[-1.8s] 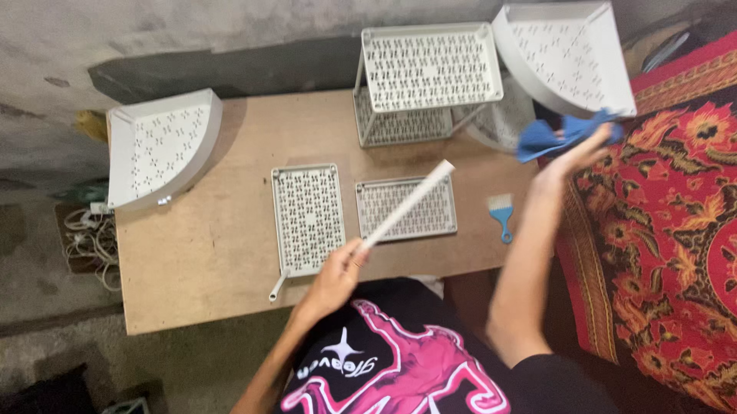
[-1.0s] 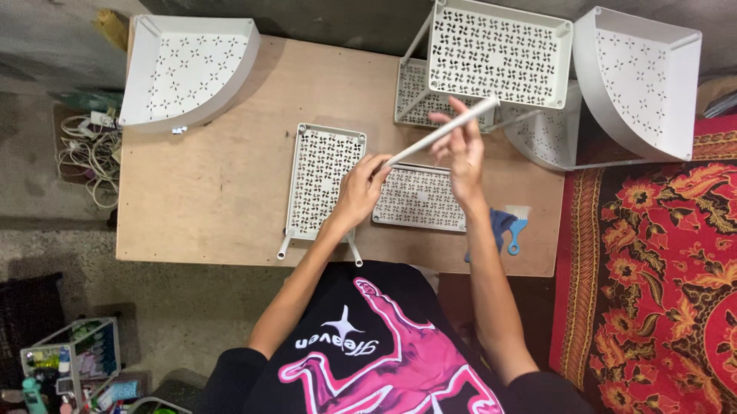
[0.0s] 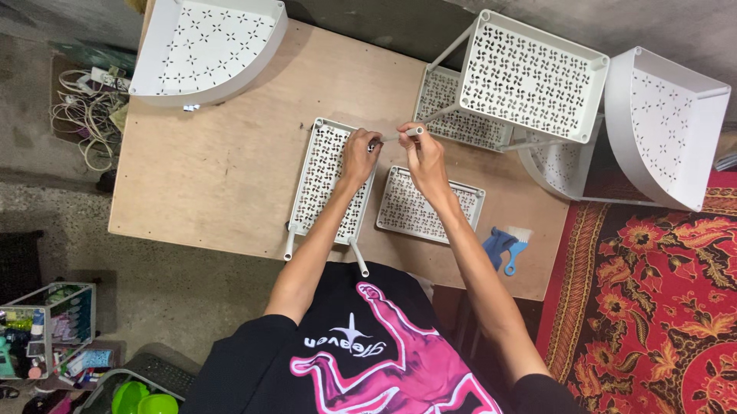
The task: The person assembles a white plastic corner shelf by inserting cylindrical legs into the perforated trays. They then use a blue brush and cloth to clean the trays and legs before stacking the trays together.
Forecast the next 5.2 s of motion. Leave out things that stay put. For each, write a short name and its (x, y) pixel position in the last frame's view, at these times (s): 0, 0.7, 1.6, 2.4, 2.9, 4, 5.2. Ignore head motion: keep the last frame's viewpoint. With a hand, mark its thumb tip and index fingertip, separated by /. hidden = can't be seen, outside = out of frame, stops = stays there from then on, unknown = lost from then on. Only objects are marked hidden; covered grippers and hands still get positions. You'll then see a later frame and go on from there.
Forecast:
white plastic tube leg: (459, 190) (459, 190) (459, 190) (471, 240) (496, 235) (463, 213) (452, 226)
blue brush with white bristles: (516, 247) (516, 247) (516, 247) (516, 247) (522, 242) (491, 233) (485, 228)
left hand: (380, 147)/(379, 137) (380, 145)/(380, 139) (380, 191)/(378, 200) (422, 240)/(452, 217) (440, 253)/(447, 240) (430, 243)/(431, 231) (426, 248)/(426, 228)
right hand: (402, 135)/(403, 129) (400, 135)/(398, 129) (422, 209)/(423, 192) (442, 230)/(441, 219) (522, 253)/(539, 248) (525, 258)/(528, 246) (519, 248)/(522, 242)

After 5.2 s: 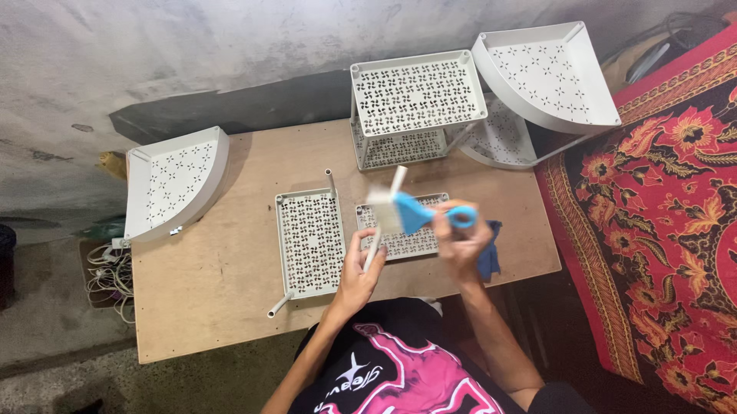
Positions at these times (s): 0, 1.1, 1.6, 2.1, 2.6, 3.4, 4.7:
white plastic tube leg: (382, 221) (378, 247) (380, 207) (375, 199) (386, 213) (379, 217) (259, 182)
blue brush with white bristles: (415, 213) (406, 236) (392, 231) (397, 218) (400, 219) (402, 213) (510, 250)
left hand: (383, 252)/(378, 236) (357, 252)/(375, 240) (385, 258)/(376, 226) (370, 242)/(371, 230) (378, 251)/(375, 239) (377, 250)/(373, 244) (270, 218)/(272, 208)
right hand: (436, 212)/(439, 207) (391, 254)/(389, 239) (380, 231)/(372, 230) (429, 216)/(416, 212) (422, 206)/(415, 205) (426, 206)/(420, 206) (525, 256)/(528, 258)

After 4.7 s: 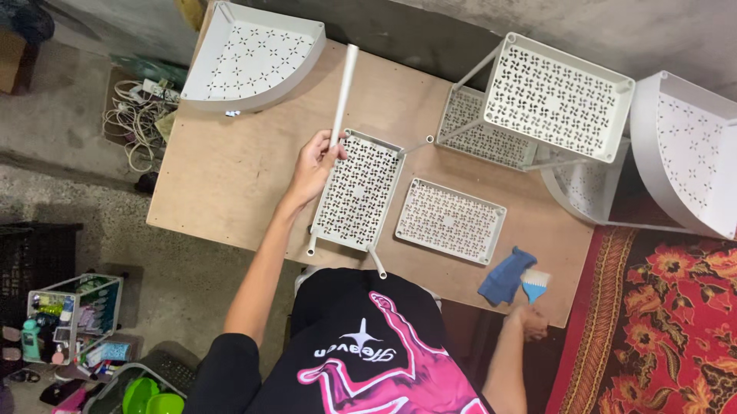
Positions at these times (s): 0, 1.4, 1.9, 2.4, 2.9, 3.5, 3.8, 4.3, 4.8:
white plastic tube leg: (342, 101) (349, 122) (351, 119) (355, 128) (342, 126) (352, 132) stops
blue cloth: (506, 277) (506, 277) (506, 277) (506, 277) (506, 277) (529, 265) (508, 235) (395, 206) (394, 207)
white rectangular perforated tray: (358, 191) (358, 191) (358, 191) (358, 191) (366, 192) (370, 195) (376, 199) (371, 197) (369, 197)
left hand: (339, 147)/(345, 137) (350, 134)/(352, 127) (353, 132)/(352, 123) (353, 137)/(357, 128) (350, 137)/(351, 131) (350, 140)/(356, 134) (350, 144)/(358, 137) (353, 139)/(356, 135) (357, 138)/(357, 135)
right hand: (544, 301)/(544, 304) (350, 112)/(346, 105) (359, 113)/(349, 105) (356, 133)/(361, 105) (456, 219)/(455, 211) (530, 270)/(539, 272) (511, 241)/(510, 232) (387, 196)/(404, 179) (388, 196)/(405, 180)

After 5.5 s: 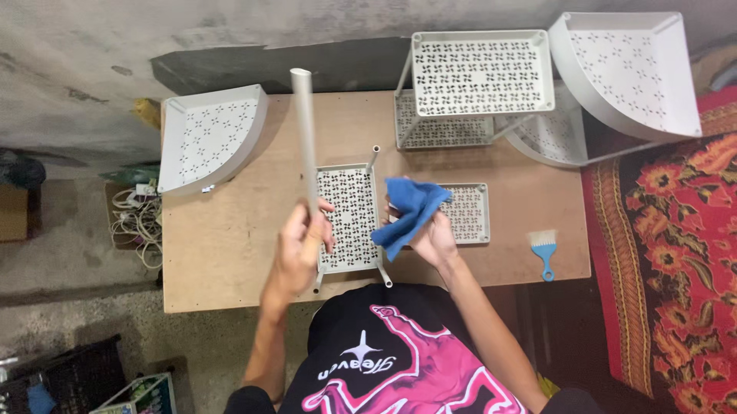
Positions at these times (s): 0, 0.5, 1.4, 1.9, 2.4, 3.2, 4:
white plastic tube leg: (307, 155) (422, 187) (443, 199) (435, 212) (454, 185) (435, 153) (439, 184)
blue cloth: (409, 212) (415, 206) (426, 199) (417, 222) (424, 213) (435, 180) (437, 182)
left hand: (321, 214)/(332, 210) (392, 231)/(393, 226) (405, 247)/(405, 252) (417, 255)/(423, 256) (439, 242)/(442, 237) (433, 215)/(439, 215) (431, 224)/(433, 224)
right hand: (430, 199)/(406, 185) (448, 209)/(420, 188) (456, 188)/(431, 194) (447, 206)/(432, 208) (443, 217)/(430, 212) (434, 164)/(412, 168) (442, 169)/(425, 170)

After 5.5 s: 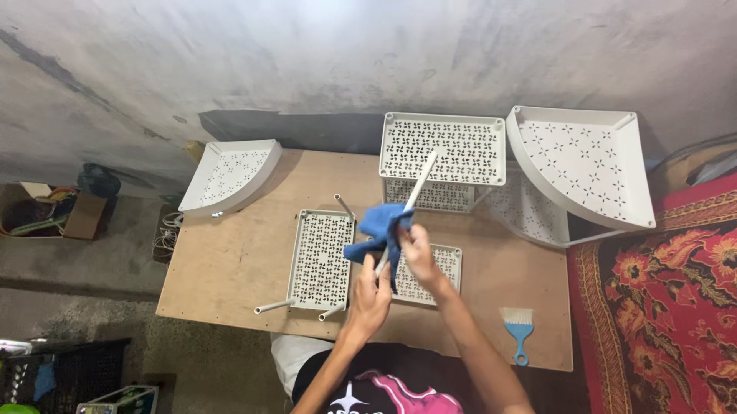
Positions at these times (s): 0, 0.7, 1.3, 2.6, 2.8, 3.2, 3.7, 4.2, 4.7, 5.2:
white plastic tube leg: (408, 210) (412, 228) (387, 229) (415, 245) (413, 264) (414, 250) (396, 248) (412, 268) (407, 248) (406, 249)
blue cloth: (381, 232) (424, 202) (424, 204) (389, 265) (408, 235) (399, 238) (436, 223) (409, 241) (385, 245) (383, 245)
left hand: (388, 265)/(386, 264) (377, 268)/(386, 285) (360, 251)/(368, 259) (405, 290)/(405, 293) (401, 299)/(404, 306) (398, 293)/(403, 304) (381, 292)/(387, 300) (402, 301)/(407, 305) (388, 291)/(394, 305) (389, 294)/(399, 309)
right hand: (397, 230)/(384, 233) (450, 202)/(425, 189) (448, 191)/(436, 180) (413, 263)/(405, 273) (433, 229)/(417, 236) (432, 220)/(419, 228) (462, 221)/(449, 212) (432, 231)/(415, 236) (420, 233)/(406, 242) (414, 228)/(402, 239)

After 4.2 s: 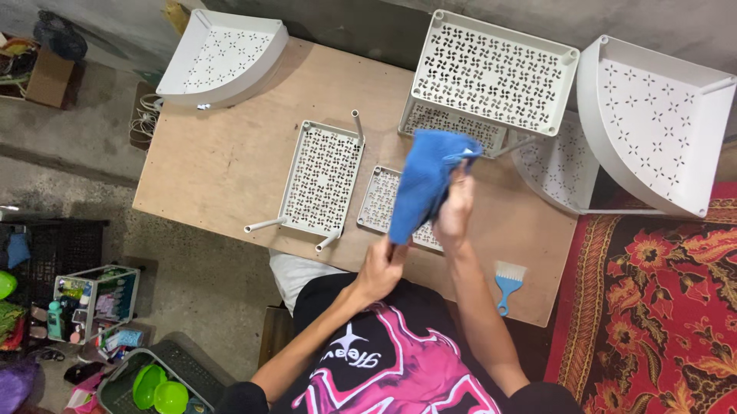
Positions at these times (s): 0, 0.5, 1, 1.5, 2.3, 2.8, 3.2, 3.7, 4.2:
white plastic tube leg: (421, 207) (422, 187) (420, 189) (415, 167) (299, 173) (268, 83) (282, 107) (292, 107) (290, 115)
blue cloth: (428, 178) (399, 178) (397, 178) (382, 187) (511, 247) (465, 252) stops
left hand: (405, 240)/(409, 244) (393, 228)/(396, 243) (393, 232)/(401, 247) (390, 217)/(399, 234) (324, 229)/(339, 234) (288, 132)/(279, 121) (308, 124)/(311, 116) (316, 126)/(317, 120) (309, 133)/(316, 124)
right hand: (455, 170)/(432, 172) (440, 170)/(420, 178) (434, 163)/(417, 174) (414, 179)/(399, 191) (514, 223)/(534, 239) (316, 118)/(321, 66) (283, 99)/(283, 99) (294, 103)/(293, 101) (300, 113)/(292, 111)

